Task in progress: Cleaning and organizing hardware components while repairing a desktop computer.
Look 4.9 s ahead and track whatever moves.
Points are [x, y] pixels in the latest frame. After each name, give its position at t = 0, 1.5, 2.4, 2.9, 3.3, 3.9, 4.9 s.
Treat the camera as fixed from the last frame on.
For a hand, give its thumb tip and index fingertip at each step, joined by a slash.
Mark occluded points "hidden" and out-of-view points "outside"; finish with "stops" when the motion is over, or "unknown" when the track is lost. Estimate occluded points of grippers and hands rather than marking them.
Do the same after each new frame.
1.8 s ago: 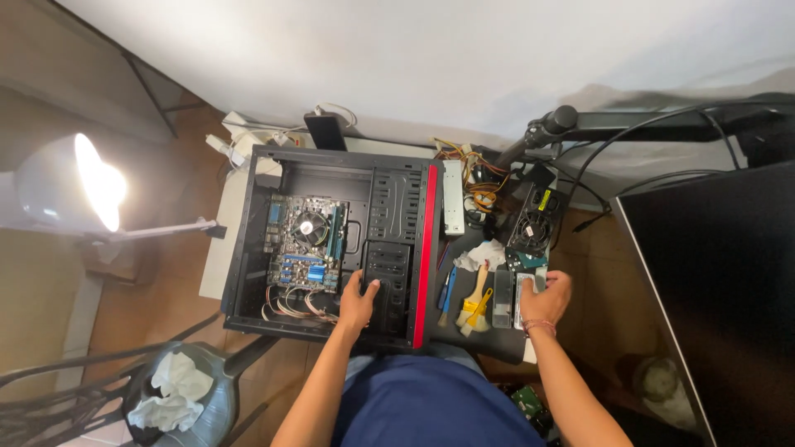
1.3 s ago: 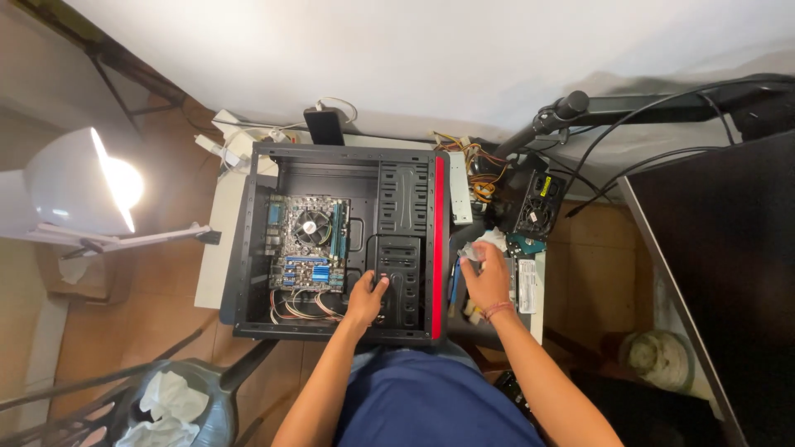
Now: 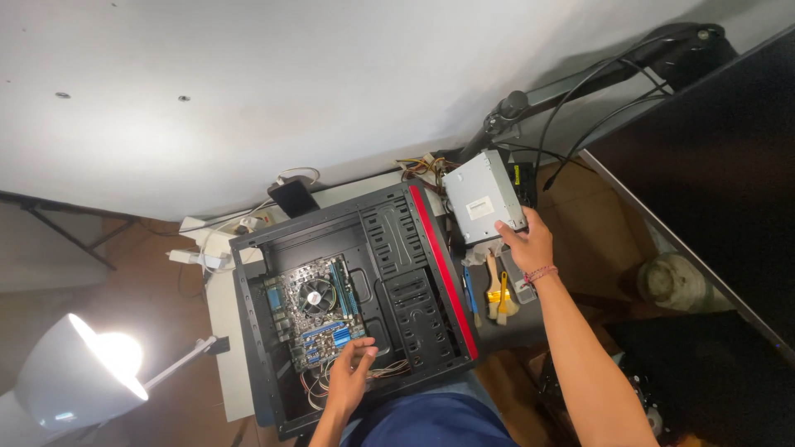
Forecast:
silver optical drive: [483, 197] [469, 198] stops
left hand: [372, 351]/[372, 342] [378, 356]/[378, 348] [376, 351]/[376, 343] [376, 350]/[376, 342] [369, 349]/[369, 341] [283, 355]/[262, 338] [282, 361]/[271, 341]
right hand: [497, 225]/[512, 210] [476, 224]/[497, 206] [472, 222]/[522, 192] [487, 220]/[540, 195] [517, 225]/[556, 212] [396, 306]/[414, 264] [449, 296]/[469, 277]

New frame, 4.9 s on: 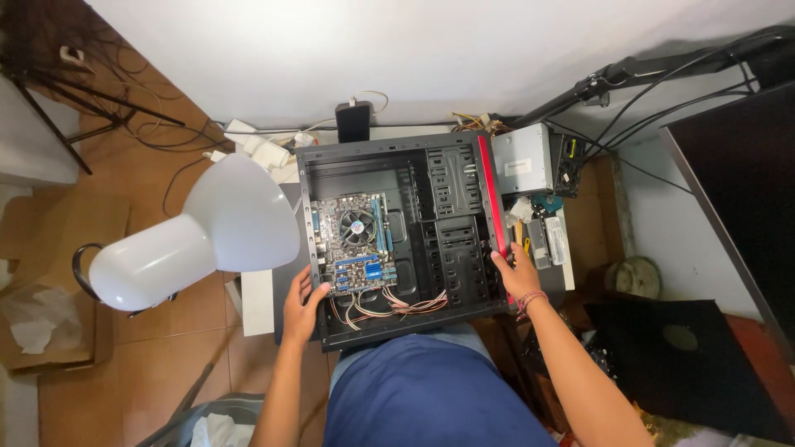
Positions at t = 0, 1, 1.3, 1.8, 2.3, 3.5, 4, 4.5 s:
black computer case with red trim: [404, 238] [405, 238] [405, 239] [406, 239] [414, 243] [425, 252] [419, 250] [406, 255]
left hand: [326, 285]/[312, 265] [327, 289]/[310, 275] [326, 292]/[303, 272] [317, 294]/[301, 278] [338, 309]/[318, 289] [415, 337]/[355, 301] [423, 345]/[361, 302] [435, 351]/[367, 306]
right hand: [493, 257]/[512, 243] [483, 265]/[494, 254] [484, 269]/[493, 269] [486, 266]/[499, 264] [494, 252]/[510, 244] [511, 257]/[518, 259] [505, 259]/[508, 262] [491, 256]/[494, 258]

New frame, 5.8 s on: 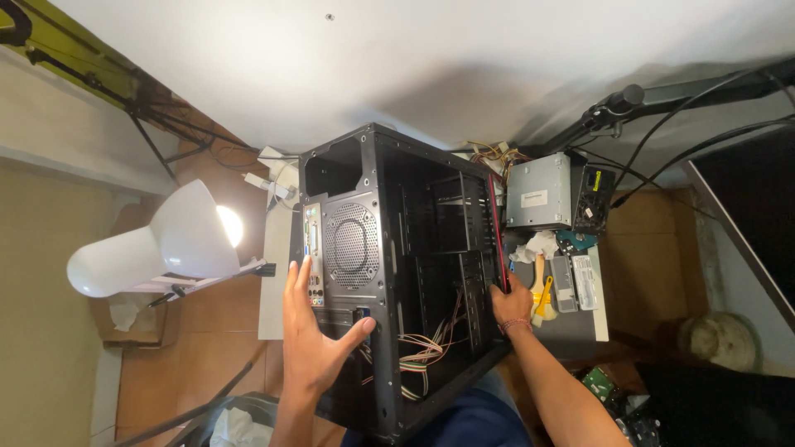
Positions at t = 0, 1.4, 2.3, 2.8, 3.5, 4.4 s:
black computer case with red trim: [404, 279] [435, 259] [439, 264] [424, 268] [413, 264] [422, 266]
wide wooden paintbrush with red tip: [539, 289] [539, 289] [538, 274] [478, 265] [429, 268] [452, 293]
small yellow brush: [544, 300] [544, 300] [551, 280] [541, 298] stops
left hand: [373, 319]/[303, 258] [405, 320]/[350, 250] [413, 317]/[355, 248] [402, 321]/[339, 248] [397, 319]/[332, 243] [420, 318]/[350, 244]
right hand: [494, 283]/[501, 268] [542, 290]/[546, 291] [524, 280]/[537, 280] [481, 258]/[483, 257] [428, 276]/[431, 273] [457, 289]/[455, 291]

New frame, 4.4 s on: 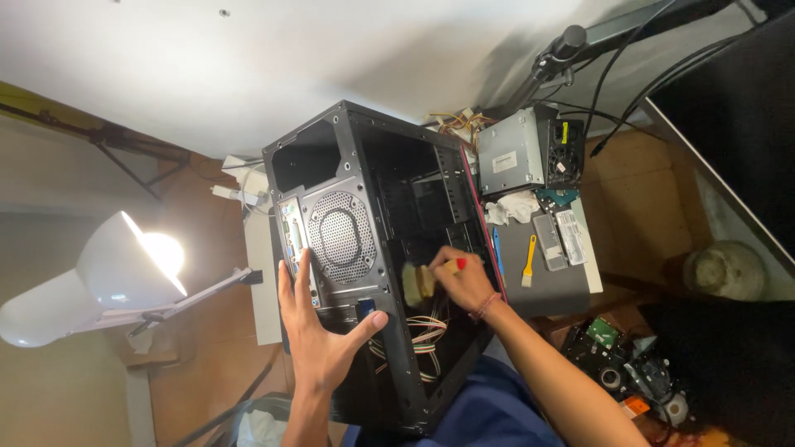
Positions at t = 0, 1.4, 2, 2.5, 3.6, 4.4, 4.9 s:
black computer case with red trim: [379, 261] [395, 260] [397, 264] [388, 255] [392, 249] [380, 245] [369, 257]
wide wooden paintbrush with red tip: [429, 277] hidden [522, 258] hidden [519, 174] [501, 179] [488, 190]
left hand: [384, 314]/[302, 253] [340, 253]/[289, 268] [341, 268]/[293, 262] [318, 307]/[280, 266] [294, 330]/[287, 289] [305, 327]/[295, 302] [302, 377]/[302, 348]
right hand: [435, 271]/[434, 273] [466, 185]/[477, 195] [484, 182]/[493, 194] [498, 155]/[509, 160] [501, 164]/[514, 158] [483, 168]/[499, 153] [467, 180]/[486, 162]

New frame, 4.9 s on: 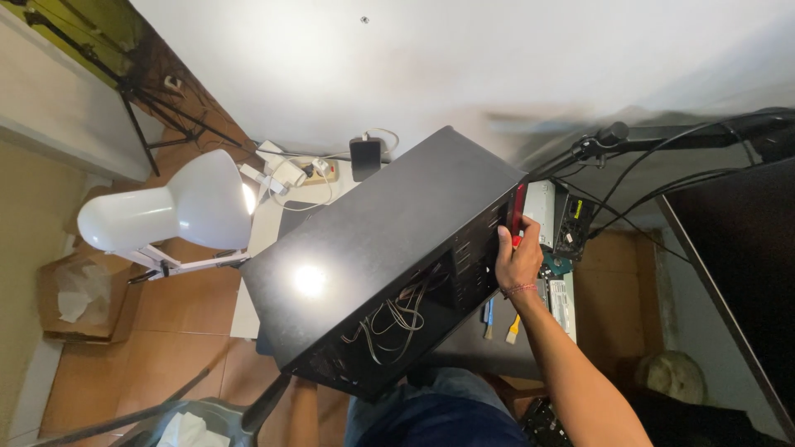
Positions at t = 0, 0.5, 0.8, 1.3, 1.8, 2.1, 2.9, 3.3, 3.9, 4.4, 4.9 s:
black computer case with red trim: [388, 267] [382, 269] [380, 266] [415, 276] [411, 282] [418, 283] [391, 284] [390, 288] [384, 285] [381, 286] [386, 276]
wide wooden paintbrush with red tip: [517, 241] [510, 236] [515, 244] [543, 269] [551, 271] [551, 296] [501, 285] [499, 292] [505, 260] [503, 259] [510, 251]
left hand: [278, 363]/[284, 336] [264, 393]/[280, 365] [241, 366]/[263, 340] [388, 319]/[347, 268] [404, 278]/[419, 213] stops
right hand: [502, 227]/[521, 217] [494, 222]/[517, 213] [494, 226]/[520, 216] [498, 234]/[527, 223] [507, 237]/[527, 219] [584, 280]/[570, 271] [514, 316]/[505, 297] [508, 321]/[503, 300] [496, 299]/[506, 272] [493, 292]/[506, 265] [500, 295]/[515, 267]

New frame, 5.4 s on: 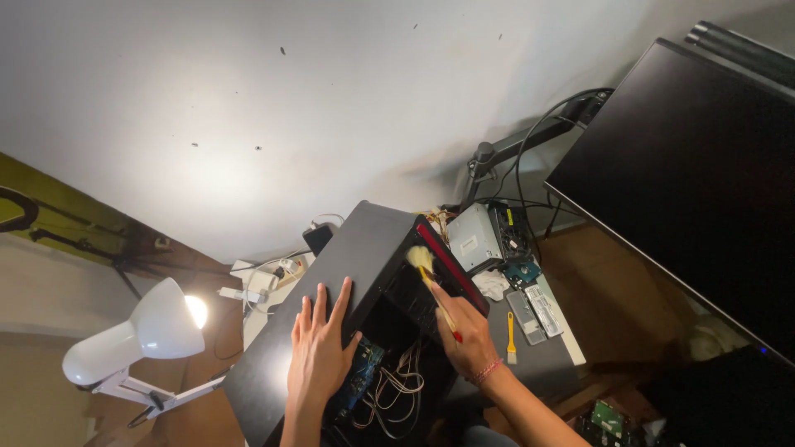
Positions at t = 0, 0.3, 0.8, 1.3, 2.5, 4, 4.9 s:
black computer case with red trim: [354, 329] [360, 332] [370, 337] [376, 333] [375, 336] [355, 342] [349, 340]
wide wooden paintbrush with red tip: [427, 276] [442, 284] [475, 284] [480, 282] [503, 315] [454, 345] [468, 339]
left hand: [358, 332]/[346, 276] [359, 336]/[345, 280] [367, 342]/[352, 285] [372, 346]/[355, 291] [380, 353]/[362, 300] [368, 356]/[351, 302] [359, 355]/[355, 301]
right hand: [439, 309]/[436, 282] [455, 310]/[451, 289] [497, 292]/[487, 279] [497, 295]/[488, 279] [529, 324]/[516, 320] [469, 356]/[471, 368] [477, 359]/[478, 364]

